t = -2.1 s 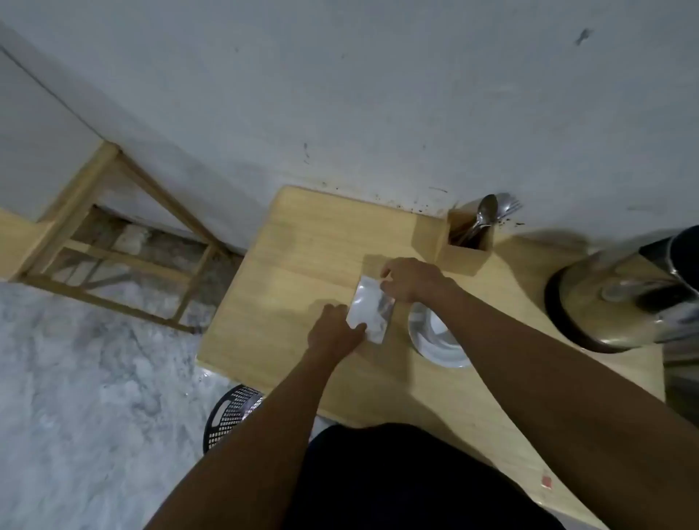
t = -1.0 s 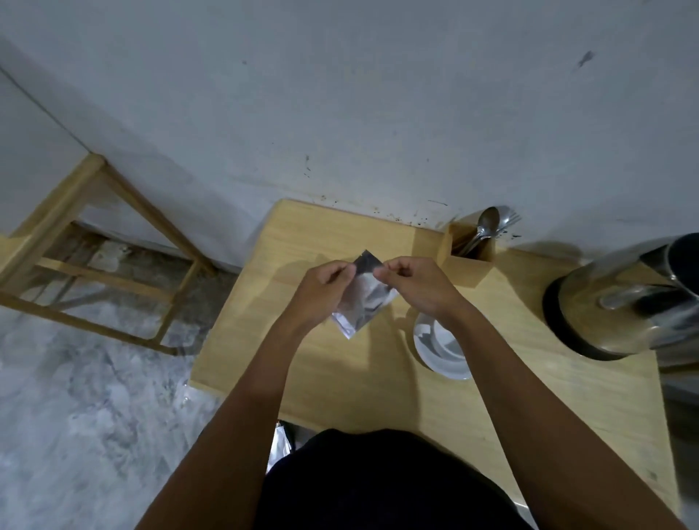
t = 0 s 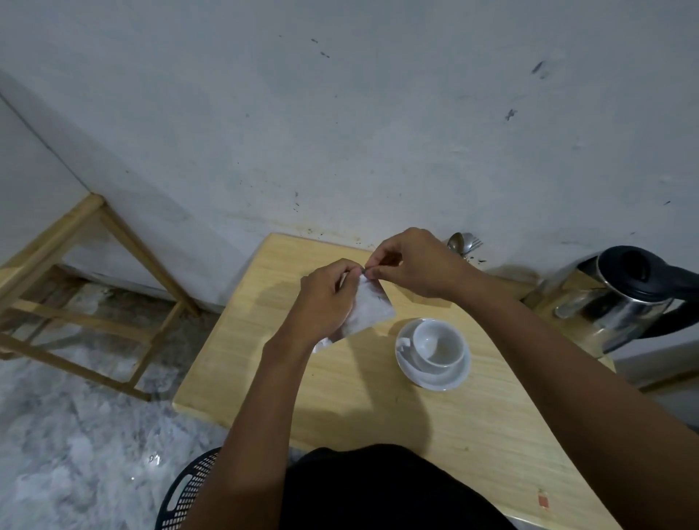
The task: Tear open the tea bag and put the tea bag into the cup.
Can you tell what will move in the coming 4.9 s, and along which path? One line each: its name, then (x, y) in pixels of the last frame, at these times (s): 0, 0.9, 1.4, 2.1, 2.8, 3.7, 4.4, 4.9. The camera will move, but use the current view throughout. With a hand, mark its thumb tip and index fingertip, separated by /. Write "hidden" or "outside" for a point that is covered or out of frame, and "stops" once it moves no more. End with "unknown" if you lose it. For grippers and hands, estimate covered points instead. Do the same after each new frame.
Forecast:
silver foil tea sachet: (358, 309) (360, 301) (365, 300) (361, 312) (354, 305) (318, 321) (333, 324) (422, 339)
narrow silver foil strip: hidden hidden hidden hidden (386, 285) (371, 339) (362, 334) (362, 334)
left hand: (356, 268)/(366, 279) (358, 259)/(372, 268) (360, 259)/(374, 268) (366, 282)/(367, 292) (355, 280)/(360, 284) (315, 299)/(319, 302) (330, 299)/(335, 303) (407, 325)/(408, 331)
right hand: (366, 272)/(368, 273) (372, 270)/(372, 271) (382, 271)/(380, 275) (377, 277)/(375, 275) (404, 287)/(403, 285) (368, 312)/(365, 314) (379, 302)/(371, 305) (443, 342)/(439, 337)

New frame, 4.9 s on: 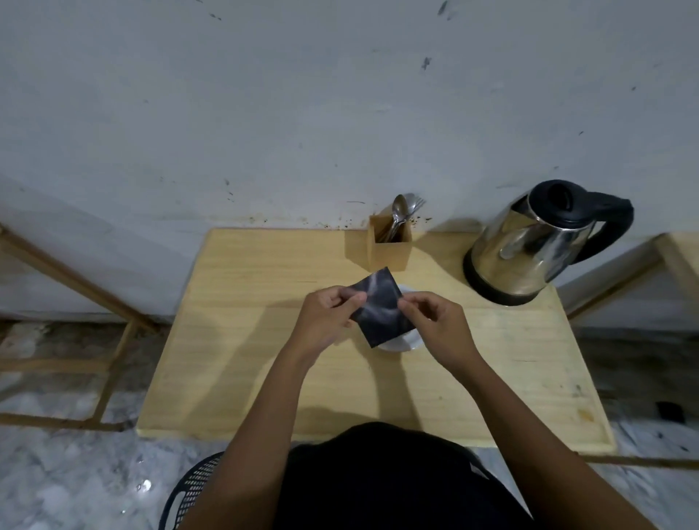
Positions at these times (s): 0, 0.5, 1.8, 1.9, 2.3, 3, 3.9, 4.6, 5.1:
silver foil tea sachet: (381, 307) (438, 306) (405, 294) (405, 294) (405, 296) (404, 291) (404, 295) (404, 288) (405, 283)
left hand: (364, 296)/(366, 302) (386, 295)/(382, 292) (368, 315)/(372, 306) (371, 314)/(374, 305) (380, 298)/(383, 299) (381, 299)/(381, 299) (393, 298)/(391, 300) (394, 294)/(388, 294) (396, 284)/(395, 284)
right hand: (402, 306)/(397, 301) (451, 323)/(452, 315) (417, 282)/(414, 280) (417, 282)/(414, 281) (414, 283)/(411, 273) (433, 282)/(431, 281) (421, 290)/(422, 288) (416, 286)/(417, 280) (417, 285)/(419, 278)

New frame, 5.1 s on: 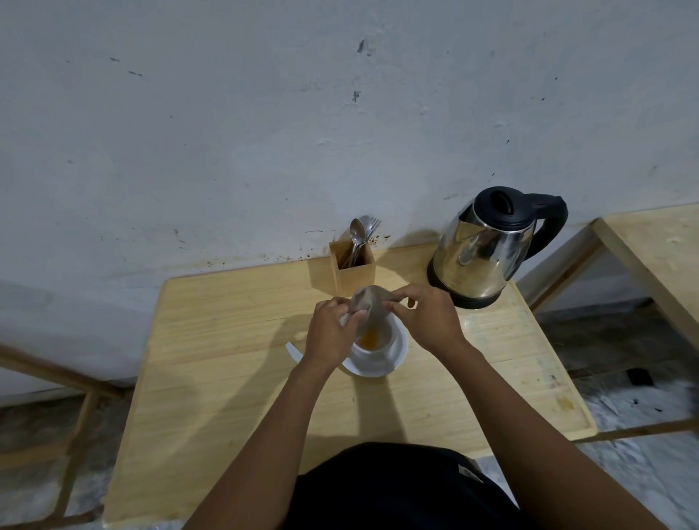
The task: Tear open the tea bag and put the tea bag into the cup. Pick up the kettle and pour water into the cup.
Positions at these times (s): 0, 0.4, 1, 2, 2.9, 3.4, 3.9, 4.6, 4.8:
silver foil tea sachet: (371, 306) (371, 306) (376, 302) (326, 339) (307, 358) stops
left hand: (363, 308)/(362, 308) (356, 304)/(356, 307) (365, 303)/(359, 302) (309, 338)/(313, 357) (315, 365)/(306, 358) (350, 332)/(348, 333) (347, 333)/(352, 339) (347, 331)/(351, 337) (349, 329)/(352, 334)
right hand: (384, 307)/(384, 299) (384, 297)/(387, 295) (385, 298)/(389, 297) (372, 338)/(377, 308) (359, 347)/(378, 306) (477, 284)/(466, 276) (540, 209)/(538, 196) (528, 191)/(559, 218) (529, 190)/(559, 216)

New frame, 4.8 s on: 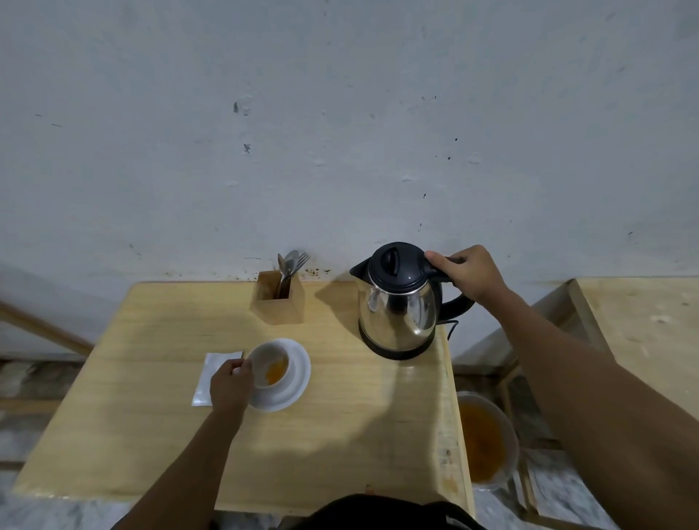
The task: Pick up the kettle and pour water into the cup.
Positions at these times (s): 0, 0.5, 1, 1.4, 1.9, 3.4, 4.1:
steel kettle with black handle: (399, 299) (376, 280) (334, 324) (329, 340) (332, 344) (340, 334) (340, 334)
right hand: (425, 252)/(466, 281) (391, 234)/(444, 253) (283, 272)/(341, 268) (259, 304)/(305, 293) (250, 319)/(290, 291) (251, 309)/(293, 291) (250, 310)/(294, 290)

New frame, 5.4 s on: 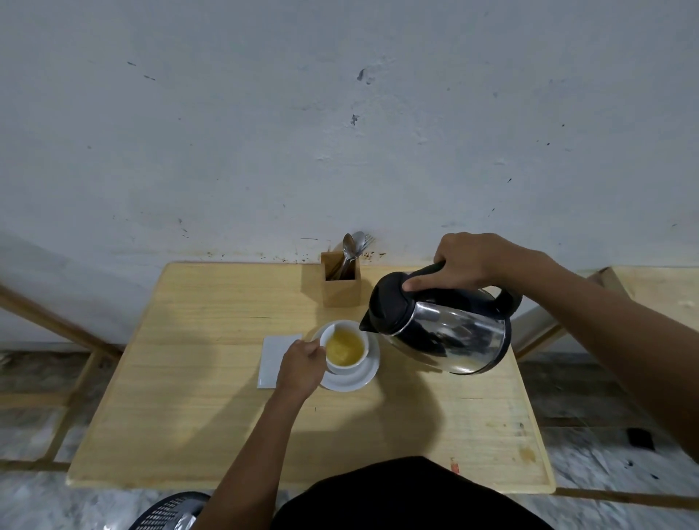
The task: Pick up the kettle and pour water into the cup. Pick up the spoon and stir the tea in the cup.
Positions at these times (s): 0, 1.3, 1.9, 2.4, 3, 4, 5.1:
steel kettle with black handle: (440, 322) (469, 280) (471, 282) (479, 280) stops
metal spoon: (347, 257) (347, 257) (347, 257) (347, 257) (347, 255) (395, 339) (372, 364)
left hand: (319, 345)/(327, 360) (317, 346)/(325, 356) (319, 346)/(327, 360) (322, 345)/(331, 354) (323, 340)/(325, 343) stops
right hand: (403, 286)/(458, 272) (527, 232)/(550, 267) (544, 235)/(533, 244) (393, 272)/(386, 279) (353, 248)/(355, 257) (385, 323)/(374, 324) (381, 370)/(374, 368)

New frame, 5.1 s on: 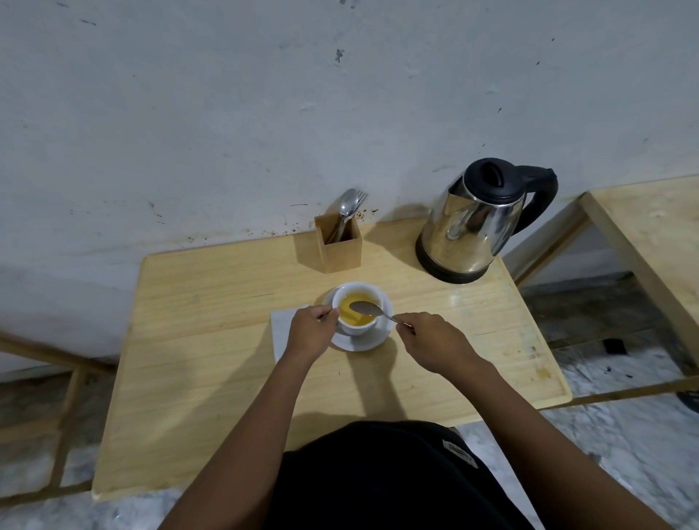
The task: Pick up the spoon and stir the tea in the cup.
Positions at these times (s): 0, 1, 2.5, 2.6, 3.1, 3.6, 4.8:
metal spoon: (391, 318) (363, 301) (369, 292) (370, 301) (373, 299) (398, 302) (394, 304)
right hand: (403, 321)/(393, 321) (364, 294)/(371, 287) (372, 282)/(372, 277) (371, 290)/(373, 281) (387, 287)/(385, 289) (407, 308)/(400, 298) (409, 314)/(401, 308)

